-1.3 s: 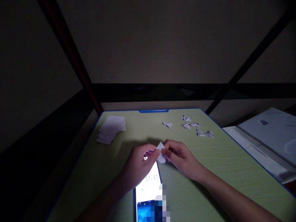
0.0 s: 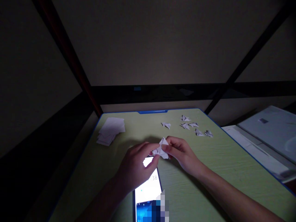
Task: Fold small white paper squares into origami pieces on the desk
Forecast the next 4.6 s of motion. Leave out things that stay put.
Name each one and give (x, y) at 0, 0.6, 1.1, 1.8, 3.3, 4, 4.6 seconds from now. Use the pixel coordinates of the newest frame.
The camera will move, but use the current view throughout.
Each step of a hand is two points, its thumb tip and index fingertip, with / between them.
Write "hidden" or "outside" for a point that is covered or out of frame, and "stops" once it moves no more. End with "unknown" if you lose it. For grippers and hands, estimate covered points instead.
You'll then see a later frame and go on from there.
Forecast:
white folded origami paper: (162, 149) (161, 151) (161, 153) (146, 137) (148, 139) (150, 140) (151, 141)
left hand: (156, 158)/(162, 149) (154, 152)/(157, 152) (159, 153)/(161, 148) (144, 135)/(147, 134) (146, 137)/(147, 138) (147, 138)/(148, 139) (149, 139)/(150, 139)
right hand: (162, 146)/(168, 154) (162, 147)/(167, 158) (161, 152)/(164, 160) (172, 220)/outside (174, 217)/outside (173, 216)/outside (166, 176)/(158, 184)

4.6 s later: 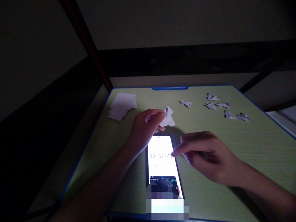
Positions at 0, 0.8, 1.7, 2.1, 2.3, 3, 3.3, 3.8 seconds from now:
right hand: (185, 155)/(175, 162) (179, 136)/(189, 141) (173, 186)/(164, 161) (171, 185)/(162, 161) (171, 185)/(162, 161) (172, 185)/(161, 157) (172, 183)/(161, 156) (181, 130)/(181, 126)

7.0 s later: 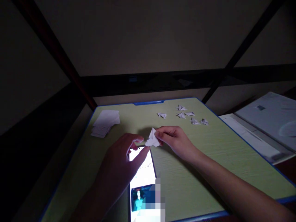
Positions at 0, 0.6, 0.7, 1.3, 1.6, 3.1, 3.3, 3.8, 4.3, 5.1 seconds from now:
white folded origami paper: (153, 139) (157, 134) (156, 135) (154, 139) (153, 139) (157, 141) (156, 142) (156, 142) (155, 141) (154, 140)
right hand: (155, 133)/(157, 142) (158, 130)/(155, 137) (156, 132)/(154, 137) (156, 138)/(152, 140) (156, 137)/(153, 140) (153, 137)/(154, 141) (153, 138)/(153, 143) (154, 138)/(152, 142) (154, 137)/(151, 140) (154, 136)/(155, 134)

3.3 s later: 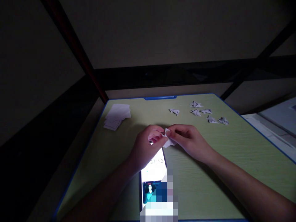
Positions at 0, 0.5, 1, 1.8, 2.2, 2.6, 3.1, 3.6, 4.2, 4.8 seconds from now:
white folded origami paper: (168, 138) (168, 138) (168, 137) (167, 136) (163, 138) (165, 140) (163, 140) (164, 136) (163, 134) (164, 133)
left hand: (166, 139)/(164, 135) (165, 138)/(161, 138) (162, 138)/(162, 139) (164, 135)/(165, 133) (159, 129)/(163, 130) (162, 135)/(164, 131) (160, 133)/(162, 135) (163, 138)/(164, 131) (162, 139)/(162, 132) (157, 134)/(159, 135)
right hand: (166, 134)/(165, 139) (167, 134)/(164, 137) (167, 132)/(163, 135) (167, 132)/(168, 130) (170, 139)/(171, 137) (171, 140)/(170, 141) (169, 139)/(168, 142) (167, 135)/(168, 135) (167, 132)/(168, 136) (168, 132)/(170, 135)

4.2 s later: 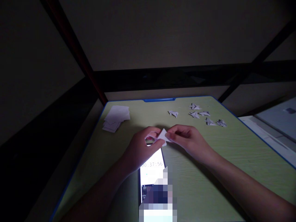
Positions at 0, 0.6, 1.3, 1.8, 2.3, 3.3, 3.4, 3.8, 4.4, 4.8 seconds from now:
white folded origami paper: (163, 136) (164, 136) (167, 141) (168, 145) (168, 141) (155, 128) (155, 128) (156, 130) (157, 131) (155, 129)
left hand: (162, 141)/(162, 134) (157, 137)/(158, 137) (161, 138)/(163, 140) (162, 143)/(161, 149) (161, 138)/(163, 141) (149, 128)/(151, 130) (150, 128)/(151, 131) (150, 129)/(151, 131) (151, 130)/(153, 133) (150, 128)/(151, 130)
right hand: (167, 135)/(167, 138) (168, 134)/(169, 137) (166, 138)/(166, 139) (166, 140)/(167, 143) (167, 138)/(168, 139) (163, 192)/(148, 147) (162, 193)/(147, 147) (163, 189)/(150, 143) (159, 197)/(146, 146) (165, 153)/(163, 145)

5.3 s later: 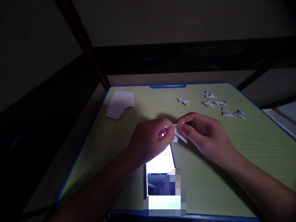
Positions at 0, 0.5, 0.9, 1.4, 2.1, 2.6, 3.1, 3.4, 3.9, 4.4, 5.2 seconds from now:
left hand: (171, 129)/(171, 132) (173, 129)/(173, 130) (176, 130)/(177, 129) (174, 127)/(175, 130) (171, 127)/(170, 126) (170, 129)/(172, 129) (175, 130)/(173, 135) (171, 127)/(170, 131) (171, 126)/(172, 125) (171, 125)/(173, 129) (172, 126)/(172, 127)
right hand: (177, 127)/(176, 126) (181, 123)/(182, 127) (180, 125)/(181, 128) (180, 123)/(172, 122) (176, 127)/(174, 124) (176, 126)/(174, 126) (178, 123)/(176, 127) (173, 133)/(175, 126) (172, 134)/(173, 130) (170, 134)/(172, 137) (172, 133)/(174, 135)

